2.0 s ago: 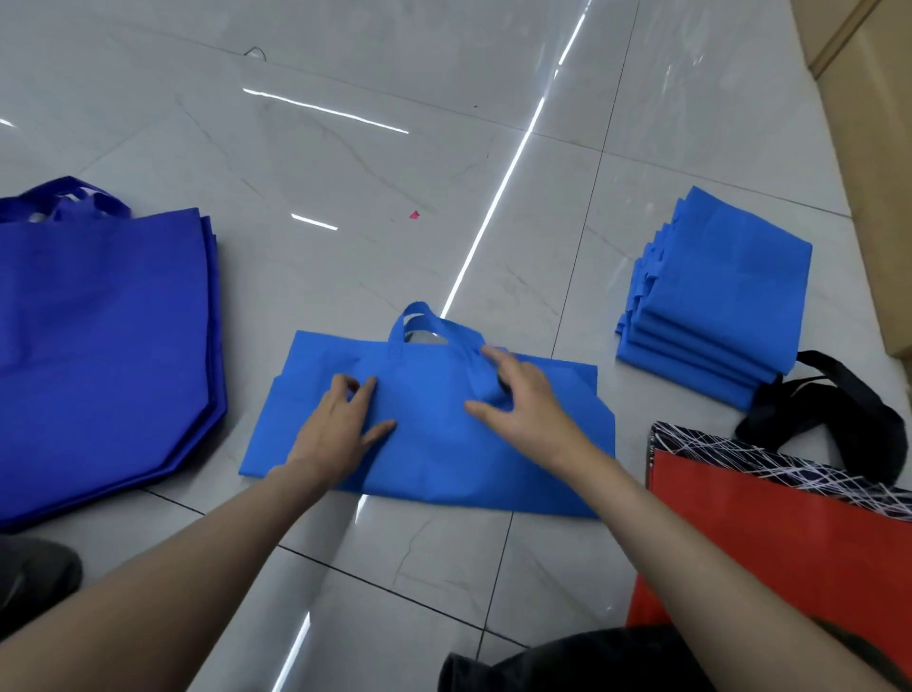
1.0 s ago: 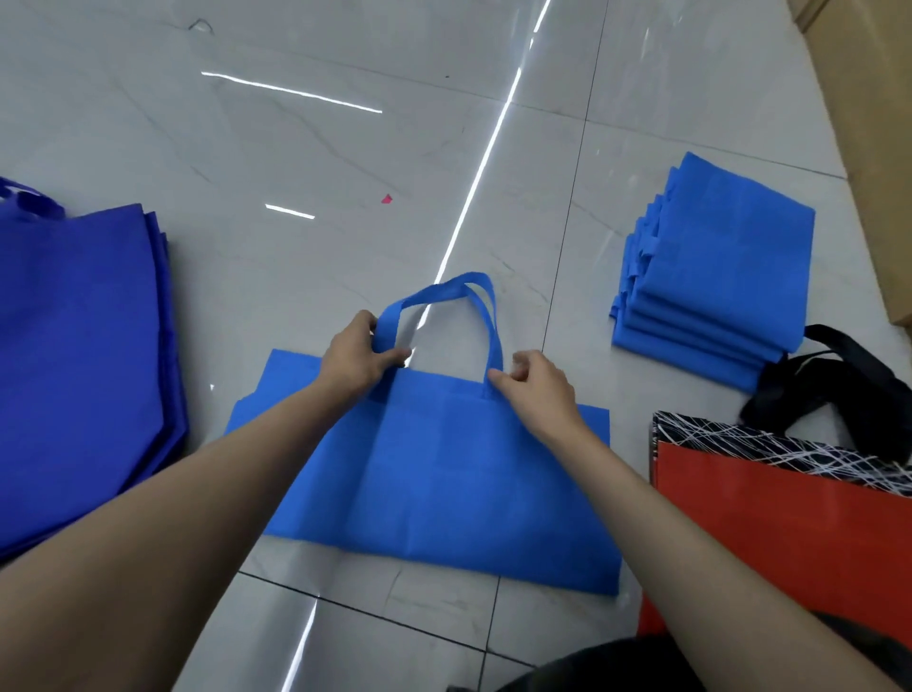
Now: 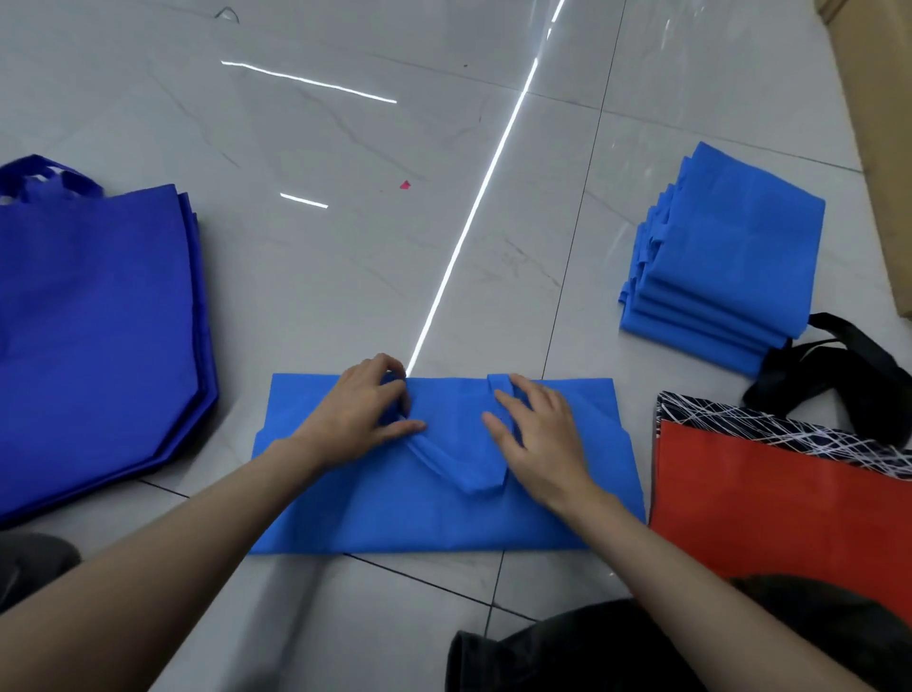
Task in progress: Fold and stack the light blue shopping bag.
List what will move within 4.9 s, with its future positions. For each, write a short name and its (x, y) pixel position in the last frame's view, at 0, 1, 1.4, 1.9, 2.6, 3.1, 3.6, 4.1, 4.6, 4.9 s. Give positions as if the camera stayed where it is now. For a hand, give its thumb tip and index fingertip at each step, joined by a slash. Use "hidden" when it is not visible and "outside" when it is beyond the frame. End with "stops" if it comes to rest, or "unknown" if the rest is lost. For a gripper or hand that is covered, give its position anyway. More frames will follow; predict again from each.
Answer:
light blue shopping bag: (449, 464) (435, 402) (442, 389) (463, 312) (461, 325) (464, 318) (462, 353) (456, 357) (472, 370) (502, 347)
left hand: (423, 423)/(400, 414) (393, 361)/(390, 372) (329, 372)/(389, 326) (416, 335)/(402, 356) (397, 339)/(357, 351) (431, 347)/(425, 321) (437, 358)/(420, 344) (438, 360)/(405, 336) (450, 363)/(390, 328) (428, 353)/(383, 373)
right hand: (491, 417)/(495, 385) (505, 448)/(478, 383) (500, 427)/(487, 374) (509, 352)/(510, 374) (494, 384)/(474, 356) (444, 344)/(454, 310) (488, 386)/(488, 365) (472, 301)/(488, 274) (514, 325)/(543, 333) (571, 314)/(600, 330)

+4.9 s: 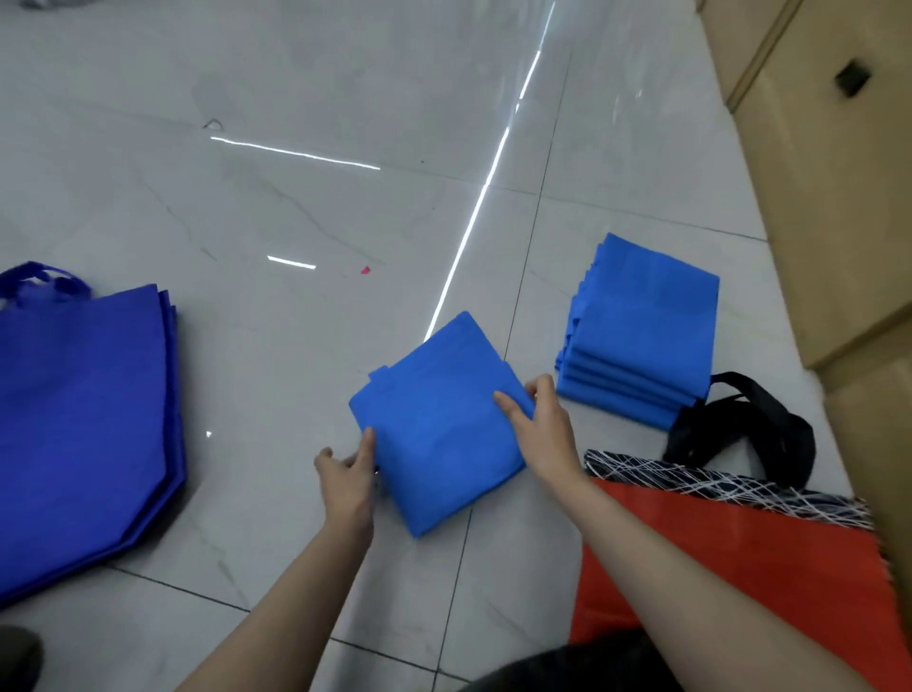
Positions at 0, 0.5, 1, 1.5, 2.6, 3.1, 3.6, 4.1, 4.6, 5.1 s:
light blue shopping bag: (442, 421) (614, 307) (626, 303) (615, 323) (593, 355) (681, 329) (768, 326) (774, 327) (780, 330) (790, 327)
stack of folded light blue bags: (640, 328) (640, 328) (623, 380) (617, 382) (606, 276) (631, 383) (735, 389) (722, 392) (731, 385) (762, 382)
left hand: (376, 430)/(339, 447) (578, 352)/(573, 348) (623, 331)/(595, 379) (581, 313)/(560, 329) (577, 327)/(564, 294) (611, 314)/(559, 297) (721, 349)/(704, 334) (726, 350)/(724, 337) (737, 340)/(721, 324) (641, 454)/(598, 423)
right hand: (497, 390)/(524, 402) (679, 273)/(693, 248) (642, 272)/(653, 256) (621, 307)/(642, 327) (620, 356)/(641, 331) (717, 351)/(705, 376) (788, 357)/(744, 371) (770, 349)/(783, 322) (771, 353)/(788, 329) (717, 476)/(718, 446)

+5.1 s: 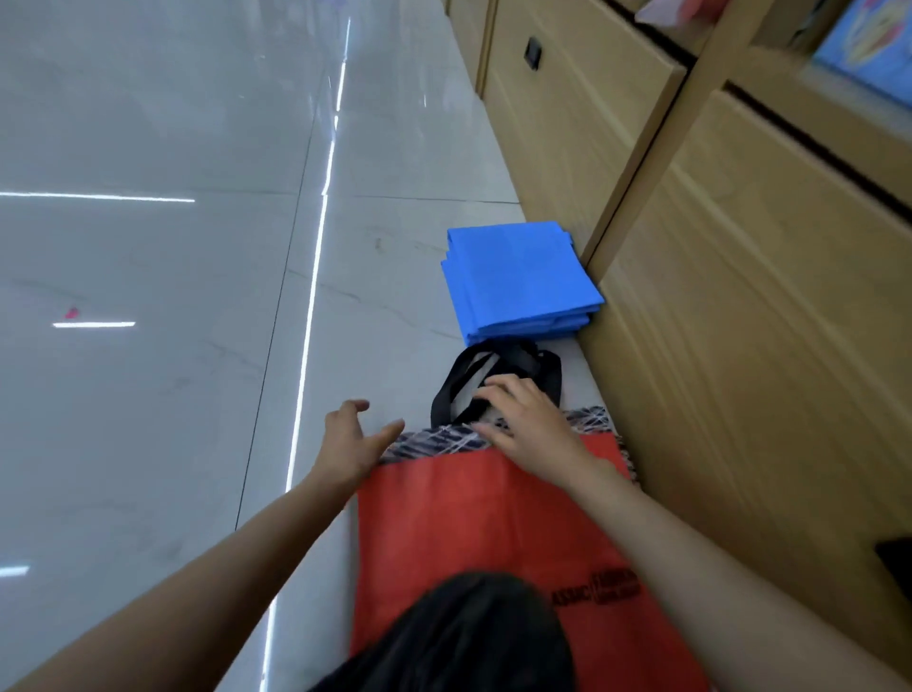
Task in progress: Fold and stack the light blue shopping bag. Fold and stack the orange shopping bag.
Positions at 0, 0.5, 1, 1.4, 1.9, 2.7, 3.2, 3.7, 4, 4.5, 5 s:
orange shopping bag with black handles: (492, 528) (515, 516) (299, 516) (257, 485) (257, 469) (232, 442) (265, 433) (260, 437) (272, 446) (267, 447) (274, 462)
pile of orange shopping bags: (492, 539) (504, 525) (283, 534) (228, 511) (196, 657) stops
left hand: (403, 424)/(368, 406) (409, 507)/(397, 505) (161, 448)/(150, 449) (105, 442)/(40, 432) (108, 608)/(140, 541) outside/(5, 507) (62, 487)/(49, 522) (134, 475)/(145, 437) (186, 471)/(180, 430) (121, 492)/(98, 446) (132, 555)/(142, 509)
right hand: (473, 422)/(475, 394) (432, 478)/(449, 422) (241, 488)/(243, 426) (198, 552)/(201, 475) (201, 624)/(202, 563) (338, 461)/(332, 458) (357, 415)/(369, 431) (229, 444)/(242, 402) (190, 471)/(202, 425) (283, 447)/(296, 400) (222, 546)/(240, 513)

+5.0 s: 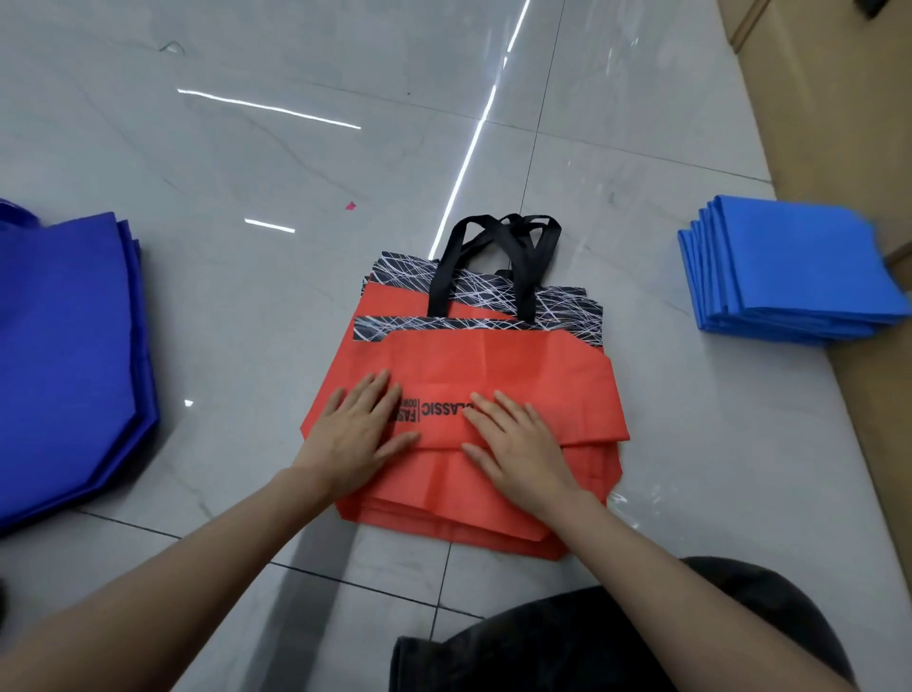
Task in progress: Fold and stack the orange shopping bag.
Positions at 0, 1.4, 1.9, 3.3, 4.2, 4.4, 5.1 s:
orange shopping bag with black handles: (477, 385) (470, 404) (458, 409) (511, 319) (470, 375) (471, 376) (479, 403)
left hand: (420, 426)/(397, 390) (413, 412)/(374, 373) (401, 343)/(395, 388) (442, 339)/(415, 364) (443, 393)/(430, 352) (442, 397)/(429, 361) (426, 399)/(410, 393)
right hand: (467, 443)/(471, 420) (519, 453)/(490, 430) (526, 443)/(509, 429) (533, 361)/(550, 398) (451, 395)/(450, 358) (454, 394)/(450, 357) (502, 400)/(504, 363)

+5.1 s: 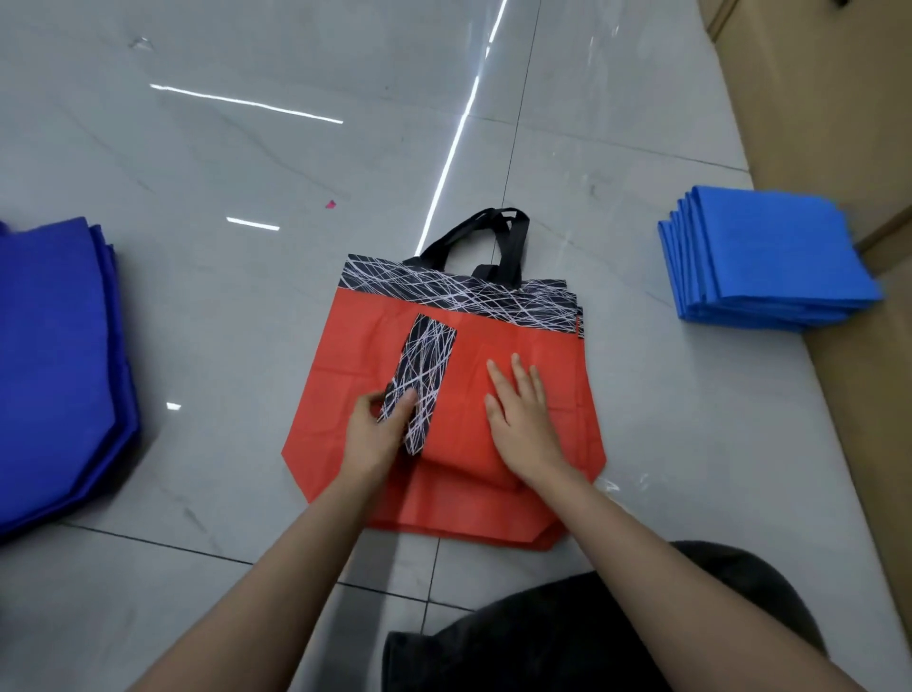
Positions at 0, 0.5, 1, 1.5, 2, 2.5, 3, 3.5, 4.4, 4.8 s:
orange shopping bag with black handles: (463, 399) (525, 369) (692, 399) (732, 404) (726, 413) (765, 384) (758, 372) (777, 374) stops
orange shopping bag with black handles: (435, 488) (435, 488) (435, 488) (435, 488) (435, 488) (435, 488) (435, 488) (435, 488) (442, 386) (454, 377)
left hand: (411, 397)/(395, 391) (471, 350)/(470, 347) (645, 360)/(615, 353) (644, 381)/(636, 386) (671, 381)/(679, 352) (722, 421)/(752, 394) (735, 427)/(753, 386) (549, 405)/(554, 373) (404, 462)/(413, 425) (336, 465)/(352, 394)
right hand: (487, 395)/(489, 358) (584, 351)/(567, 357) (748, 418)/(721, 427) (789, 433)/(776, 440) (783, 413)/(775, 417) (825, 417)/(883, 430) (774, 432)/(770, 390) (678, 398)/(655, 386) (440, 496)/(436, 435) (522, 428)/(513, 421)

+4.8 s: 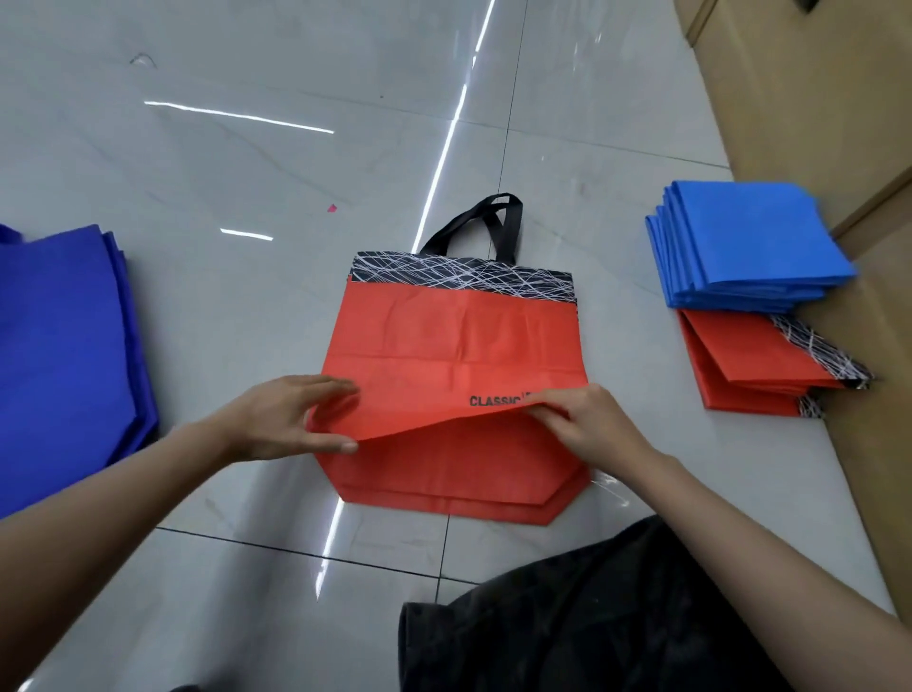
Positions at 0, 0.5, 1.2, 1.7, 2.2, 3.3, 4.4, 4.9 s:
orange shopping bag with black handles: (459, 364) (463, 334) (461, 347) (453, 360) (454, 367) (474, 422) (471, 412) (483, 417)
left hand: (351, 447)/(361, 384) (358, 326)/(363, 320) (380, 332)/(344, 311) (432, 352)/(428, 331) (422, 357)/(403, 317) (424, 402)/(409, 388) (454, 356)/(424, 336) (467, 373)/(448, 398)
right hand: (524, 410)/(515, 406) (569, 368)/(560, 353) (541, 352)/(570, 326) (437, 356)/(432, 327) (482, 355)/(498, 321) (516, 310)/(523, 289) (524, 437)/(490, 394) (535, 423)/(515, 411)

